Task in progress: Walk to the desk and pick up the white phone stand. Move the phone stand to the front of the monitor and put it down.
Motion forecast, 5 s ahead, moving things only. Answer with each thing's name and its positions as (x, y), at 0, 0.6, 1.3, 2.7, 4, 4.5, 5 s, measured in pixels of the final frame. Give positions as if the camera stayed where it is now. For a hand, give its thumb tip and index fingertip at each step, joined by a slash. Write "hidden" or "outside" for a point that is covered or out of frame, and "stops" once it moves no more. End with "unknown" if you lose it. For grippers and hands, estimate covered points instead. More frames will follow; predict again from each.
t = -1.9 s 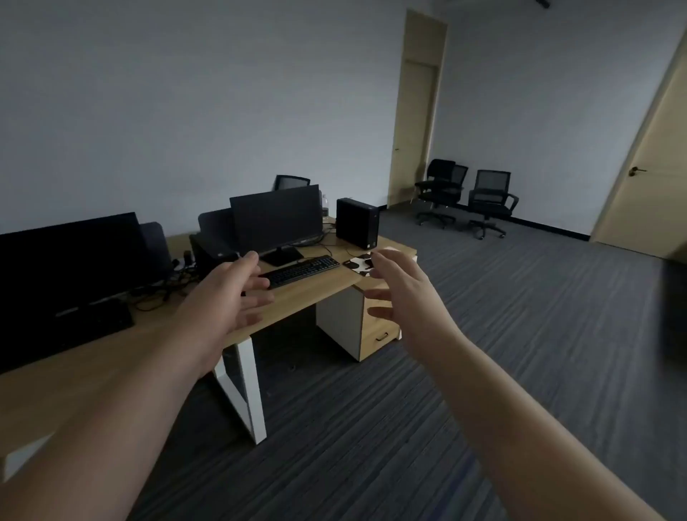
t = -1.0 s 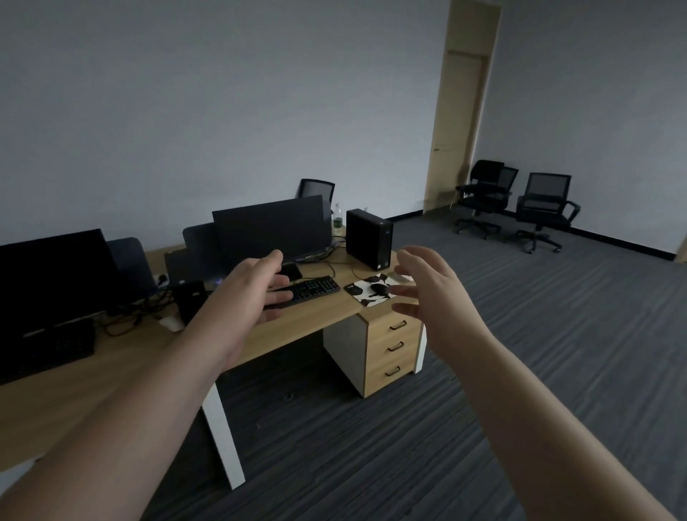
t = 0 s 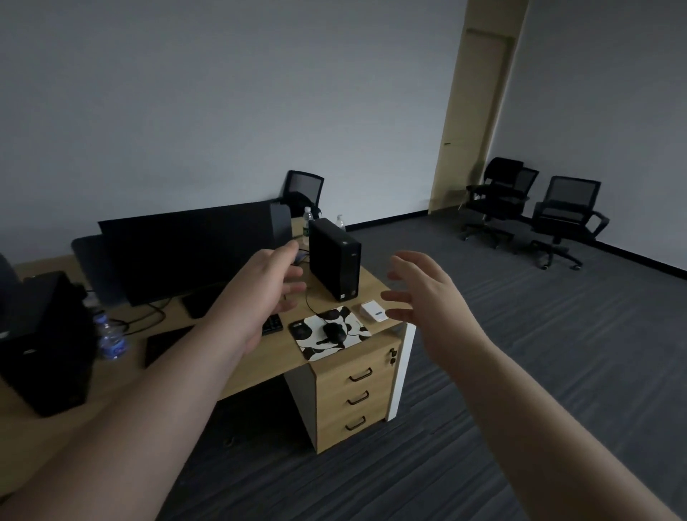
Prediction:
white folding phone stand: (374, 312) (374, 312) (374, 312) (374, 312) (375, 311) (374, 283) (380, 237)
left hand: (293, 243)/(299, 253) (410, 217)/(392, 227) (397, 182)/(386, 191) (386, 261)/(387, 263) (373, 305)/(367, 307) (373, 277)/(364, 276) (379, 231)/(370, 228)
right hand: (395, 260)/(391, 254) (471, 218)/(458, 215) (432, 185)/(424, 185) (409, 254)/(402, 253) (379, 302)/(373, 298) (381, 277)/(374, 267) (386, 232)/(377, 221)

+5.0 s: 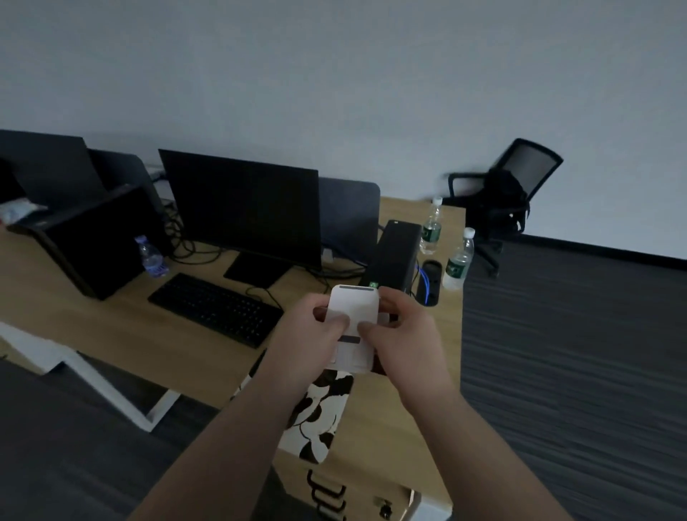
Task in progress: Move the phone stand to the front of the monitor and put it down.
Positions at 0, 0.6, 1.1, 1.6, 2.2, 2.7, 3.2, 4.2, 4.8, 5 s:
white folding phone stand: (352, 328) (259, 277) (129, 245) (147, 204) (192, 188) (218, 203) (276, 272) (291, 293) stops
left hand: (343, 314)/(342, 296) (252, 263)/(255, 244) (134, 230)/(149, 214) (152, 194)/(162, 184) (196, 181)/(204, 174) (225, 197)/(234, 190) (277, 266)/(280, 260) (291, 290)/(292, 285) (293, 293)/(293, 289) (294, 294)/(294, 291)
right hand: (366, 324)/(376, 285) (280, 272)/(291, 231) (155, 243)/(190, 205) (169, 205)/(195, 175) (208, 189)/(230, 168) (232, 203)/(252, 183) (285, 274)/(294, 259) (298, 295)/(305, 283) (296, 302)/(306, 290) (298, 307)/(308, 292)

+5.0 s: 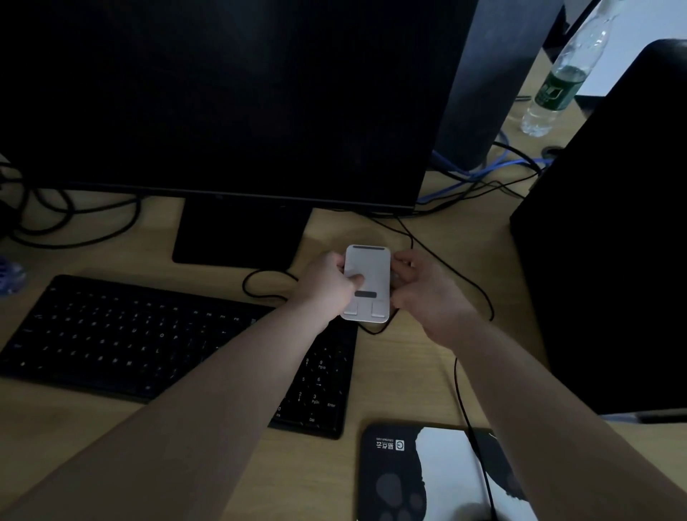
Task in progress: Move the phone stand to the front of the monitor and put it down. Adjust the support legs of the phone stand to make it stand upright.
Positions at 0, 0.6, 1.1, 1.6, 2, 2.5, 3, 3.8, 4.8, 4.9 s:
white folding phone stand: (367, 284) (365, 283) (369, 282) (367, 283) (366, 281) (369, 271) (370, 271) (372, 258) (373, 236) (373, 236)
left hand: (364, 274)/(351, 263) (361, 268)/(354, 265) (353, 268)/(353, 256) (348, 262)/(346, 256) (349, 261)/(353, 260) (354, 265)/(359, 257) (351, 269)/(359, 251) (348, 249)/(359, 238) (350, 231)/(352, 235) (353, 236)/(355, 246)
right hand: (389, 306)/(387, 262) (391, 285)/(391, 259) (394, 277)/(399, 273) (385, 291)/(382, 278) (379, 290)/(382, 289) (388, 287)/(384, 279) (391, 286)/(381, 279) (388, 285)/(370, 267) (374, 289)/(369, 256) (384, 281)/(376, 252)

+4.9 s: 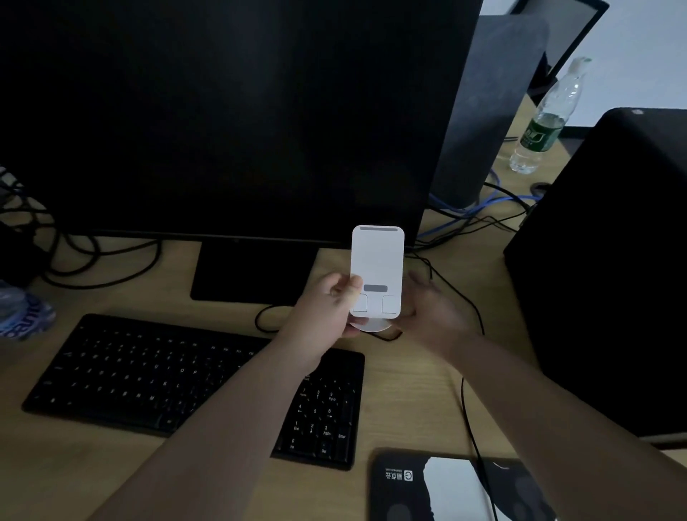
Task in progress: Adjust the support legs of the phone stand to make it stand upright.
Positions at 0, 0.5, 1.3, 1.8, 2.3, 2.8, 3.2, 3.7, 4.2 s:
left hand: (359, 275)/(360, 283) (359, 277)/(365, 291) (361, 306)/(363, 311) (353, 302)/(358, 307) (362, 311)/(366, 310) (372, 282)/(385, 293) (379, 262)/(384, 282) (367, 291)/(373, 299) (358, 292)/(370, 302)
right hand: (388, 314)/(380, 286) (384, 291)/(380, 303) (385, 321)/(381, 314) (379, 312)/(373, 312) (382, 283)/(369, 302) (380, 289)/(372, 284) (383, 272)/(374, 276) (390, 295)/(380, 302) (379, 298)/(380, 316)

